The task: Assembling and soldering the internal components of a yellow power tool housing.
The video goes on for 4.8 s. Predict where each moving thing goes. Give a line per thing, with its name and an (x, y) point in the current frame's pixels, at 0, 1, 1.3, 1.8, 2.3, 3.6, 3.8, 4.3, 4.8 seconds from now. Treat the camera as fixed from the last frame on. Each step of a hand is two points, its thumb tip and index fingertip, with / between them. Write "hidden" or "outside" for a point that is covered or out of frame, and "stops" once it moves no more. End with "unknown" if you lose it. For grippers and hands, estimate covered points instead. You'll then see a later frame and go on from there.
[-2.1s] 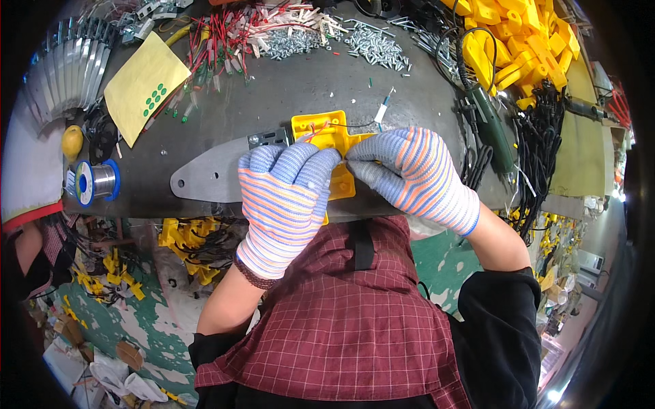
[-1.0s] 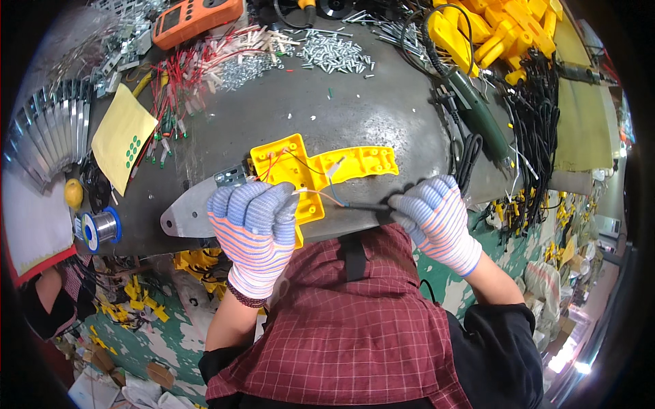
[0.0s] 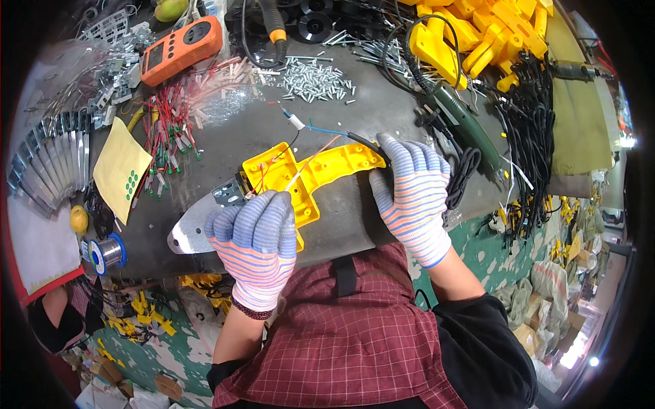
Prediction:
yellow tool housing with grey metal plate: (278, 179) (280, 194) stops
black power cord: (379, 151) (394, 242) (394, 242) (394, 242) (394, 242) (394, 242) (394, 242) (394, 242) (404, 166)
metal and white ceramic thermostat: hidden hidden hidden hidden hidden (416, 274) (421, 282) (426, 289) (412, 201)
left hand: (283, 212)/(281, 200) (113, 100)/(96, 99) (107, 94)/(94, 84) (140, 128)/(115, 114) (59, 126)/(58, 115) (195, 255)/(216, 225) (259, 302)/(254, 291) (306, 207)/(303, 185) (246, 99)/(247, 90)
right hand: (380, 176)/(386, 138) (323, 218)/(305, 199) (348, 225)/(337, 213) (103, 96)/(125, 96) (107, 48)/(111, 50) (440, 257)/(404, 221) (398, 311)/(372, 297) (444, 238)/(430, 237) (437, 142)/(417, 134)

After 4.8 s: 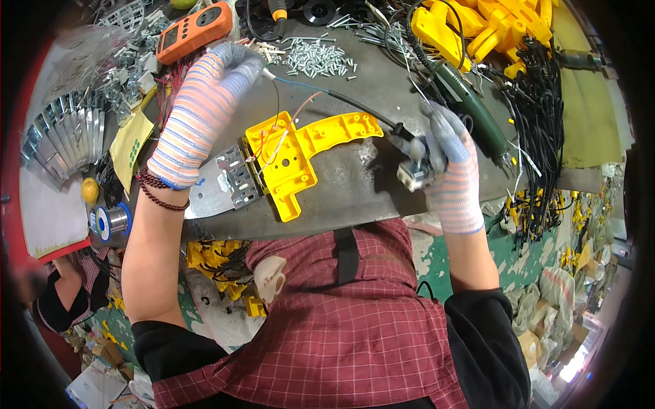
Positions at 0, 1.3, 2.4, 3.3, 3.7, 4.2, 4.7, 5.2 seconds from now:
yellow tool housing with grey metal plate: (278, 161) (280, 160) (288, 164) (297, 154) (294, 154) (299, 153) (295, 142) (294, 142)
black power cord: (401, 131) (447, 133) stops
metal and white ceramic thermostat: (413, 174) (405, 219) (367, 216) hidden hidden (324, 243) (299, 157) (311, 173)
left hand: (253, 67)/(256, 61) (256, 216)/(213, 158) (257, 211)/(209, 160) (275, 198)/(274, 167) (267, 200)/(272, 164) (275, 198)/(271, 162) (292, 201)/(271, 153) (294, 199)/(275, 154)
right hand: (438, 114)/(419, 108) (395, 190)/(387, 182) (349, 194)/(339, 184) (312, 190)/(300, 163) (303, 220)/(288, 182) (320, 259)/(306, 213) (319, 183)/(272, 175) (309, 185)/(302, 154)

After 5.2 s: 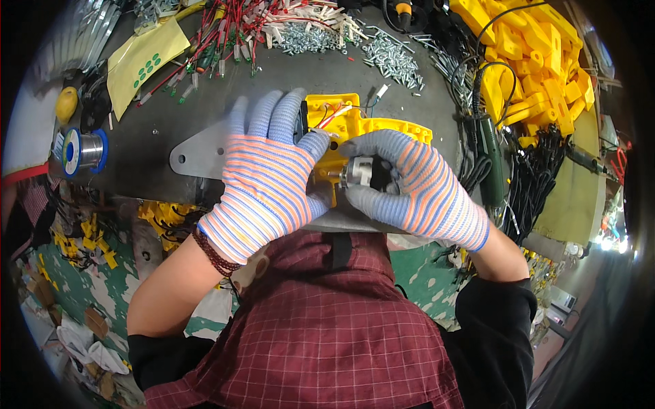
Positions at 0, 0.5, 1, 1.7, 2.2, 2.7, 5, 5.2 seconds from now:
yellow tool housing with grey metal plate: (334, 128) (333, 131) (339, 140) (343, 147) (346, 148) (343, 150) (353, 162) (353, 162)
metal and white ceramic thermostat: (360, 172) (368, 158) (350, 168) (348, 181) (359, 173) (356, 177) (366, 197) (366, 197)
left hand: (319, 188)/(317, 135) (321, 186)/(313, 128) (318, 182)/(317, 123) (307, 191)/(345, 142) (317, 195)/(324, 165) (348, 200)/(338, 164) (337, 182)/(331, 151) (341, 155)/(347, 134)
right hand: (357, 184)/(353, 147) (343, 174)/(348, 136) (369, 174)/(347, 153) (370, 180)/(340, 169) (381, 189)/(373, 160) (372, 190)/(366, 162) (390, 199)/(391, 162) (378, 166)/(376, 144)

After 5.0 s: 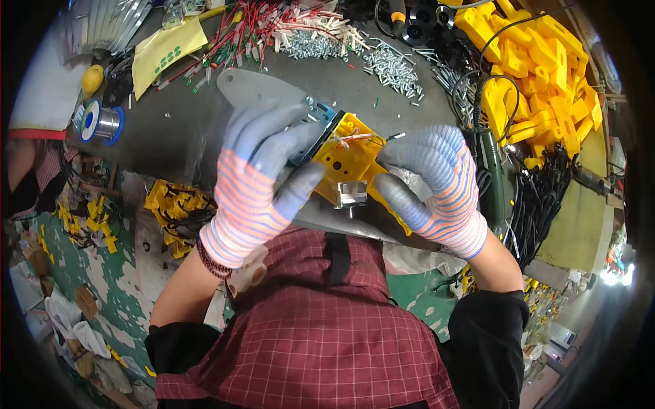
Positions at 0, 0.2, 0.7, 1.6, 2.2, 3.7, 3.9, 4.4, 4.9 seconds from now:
soldering iron with black and orange handle: (397, 12) (397, 12) (397, 12) (397, 12) (397, 12) (451, 165) stops
left hand: (326, 177)/(321, 144) (334, 153)/(339, 132) (342, 140)/(342, 119) (255, 232)/(251, 214) (222, 231)/(223, 218) (287, 181)/(288, 170) (286, 184)/(288, 171) (289, 184)/(296, 170) (297, 189)/(304, 172)
right hand: (376, 197)/(377, 157) (365, 162)/(362, 139) (384, 139)/(379, 117) (431, 171)/(436, 150) (410, 195)/(410, 169) (481, 151)/(474, 141) stops

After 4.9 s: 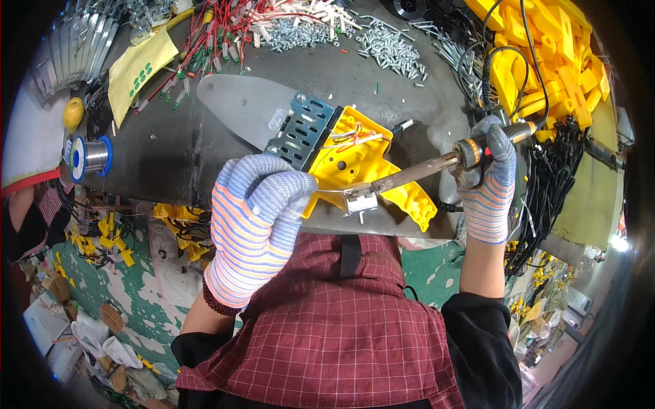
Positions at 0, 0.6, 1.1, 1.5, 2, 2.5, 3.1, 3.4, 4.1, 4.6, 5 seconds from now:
soldering iron with black and orange handle: (461, 155) (461, 156) (461, 155) (459, 155) (458, 154) (459, 156) (463, 162) (462, 161) (465, 166) stops
left hand: (300, 198)/(305, 180) (310, 200)/(316, 185) (252, 205)/(255, 187) (337, 153)/(338, 134) (341, 175)/(345, 164) (336, 181)/(343, 168) (339, 176)/(342, 168) (339, 175)/(342, 167) (341, 180)/(344, 172) stops
right hand: (495, 133)/(484, 125) (496, 134)/(486, 128) (496, 130)/(486, 130) (496, 129)/(483, 132) (491, 129)/(482, 132) (491, 133)/(482, 134) (499, 139)/(486, 135) (500, 141)/(487, 135) (505, 143)/(492, 139) (503, 152)/(491, 145) (502, 153)/(493, 147)

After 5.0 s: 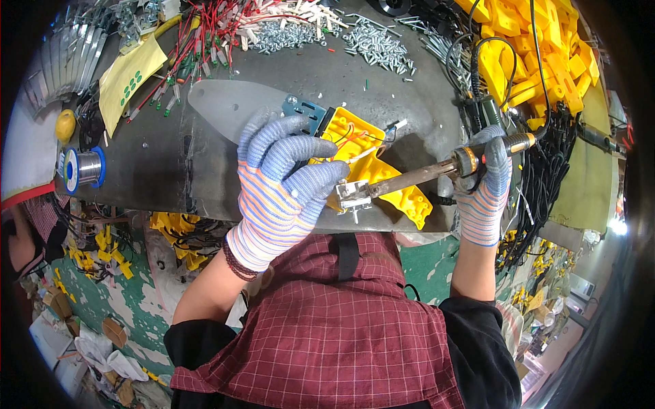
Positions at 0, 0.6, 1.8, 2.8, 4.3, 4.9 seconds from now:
strip of solder wire: hidden hidden hidden hidden (274, 205) (327, 182)
left hand: (334, 179)/(339, 170) (329, 180)/(337, 174) (330, 183)/(340, 176) (328, 184)/(339, 174) (250, 229)/(246, 217) (299, 184)/(311, 167)
right hand: (495, 143)/(485, 137) (496, 129)/(483, 128) (489, 128)/(484, 130) (490, 126)/(482, 129) (487, 128)/(476, 128) (487, 131)/(480, 128)

